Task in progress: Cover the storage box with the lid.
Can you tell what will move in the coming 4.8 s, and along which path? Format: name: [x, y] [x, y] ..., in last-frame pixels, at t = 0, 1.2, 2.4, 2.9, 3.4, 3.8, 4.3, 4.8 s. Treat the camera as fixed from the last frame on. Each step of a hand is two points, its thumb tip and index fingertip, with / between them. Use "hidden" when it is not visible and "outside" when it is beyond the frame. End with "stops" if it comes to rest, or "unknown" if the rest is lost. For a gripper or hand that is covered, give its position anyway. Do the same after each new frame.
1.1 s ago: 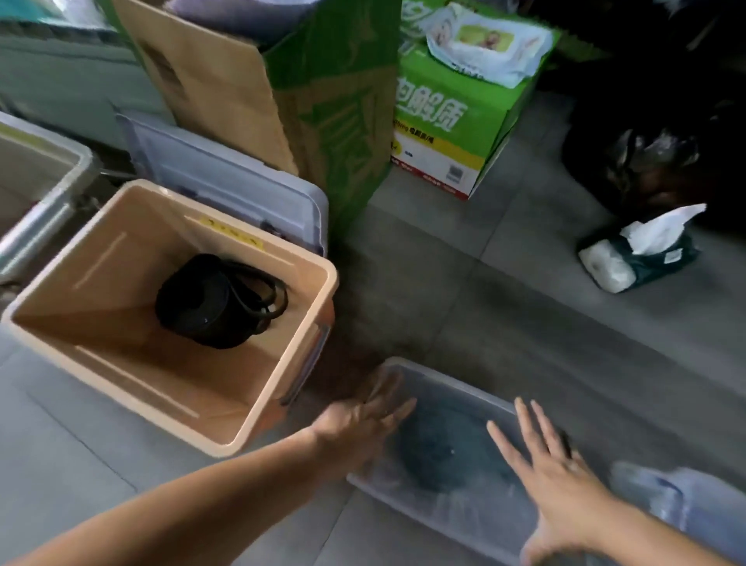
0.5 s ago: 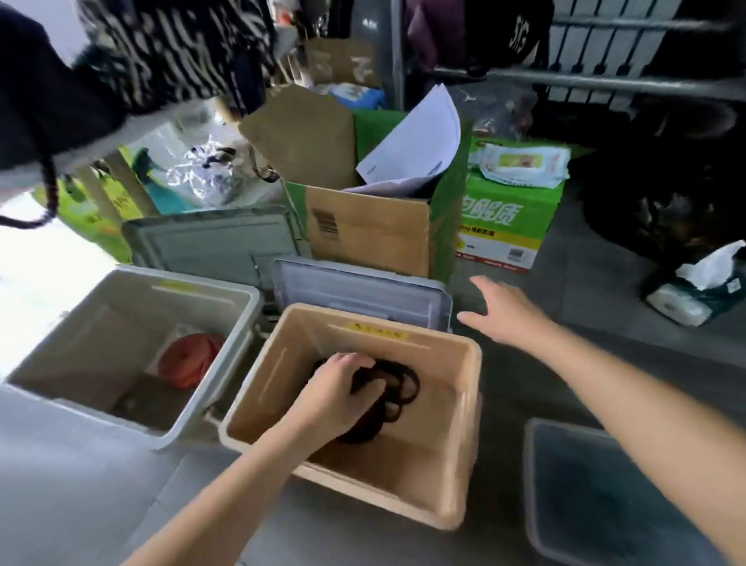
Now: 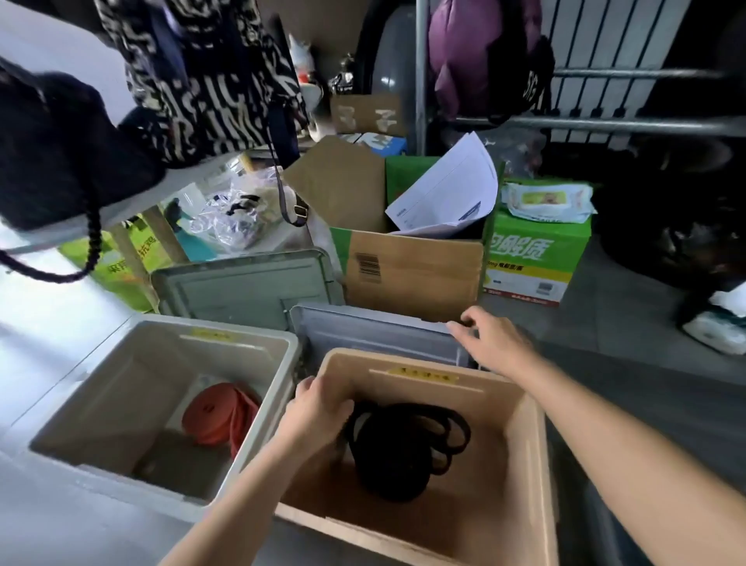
blue-gray plastic lid: [382, 338] [425, 453] [446, 445] [456, 434] stops
left hand: [351, 405]/[343, 382] [329, 411]/[315, 440] [340, 409]/[333, 406] [361, 483]/[339, 441] outside outside [32, 272]/[36, 289] [163, 305]/[168, 315]
right hand: [447, 328]/[463, 315] [557, 466]/[590, 440] [569, 453]/[576, 471] [602, 498]/[600, 440] [295, 411]/[366, 359] [61, 273]/[138, 279] [219, 239]/[251, 240] [276, 266]/[279, 259]

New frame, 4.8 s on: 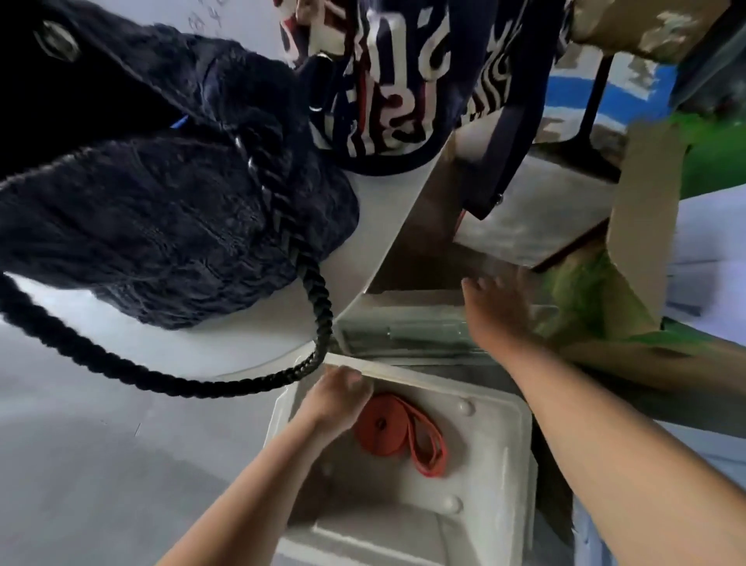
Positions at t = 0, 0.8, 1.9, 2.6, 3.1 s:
green lid with white handle: [425, 329] [419, 422] [391, 475] [406, 466] [432, 465]
pale gray-beige storage box: [402, 467] [402, 467] hidden [404, 492] [431, 491]
left hand: [364, 377]/[369, 384] [285, 434]/[284, 439] [284, 463]/[293, 462] [293, 439]/[276, 459] [328, 452]/[315, 448]
right hand: [479, 301]/[468, 278] [462, 559]/[454, 500] [499, 526]/[500, 495] [526, 500]/[543, 519] [564, 511]/[571, 519]

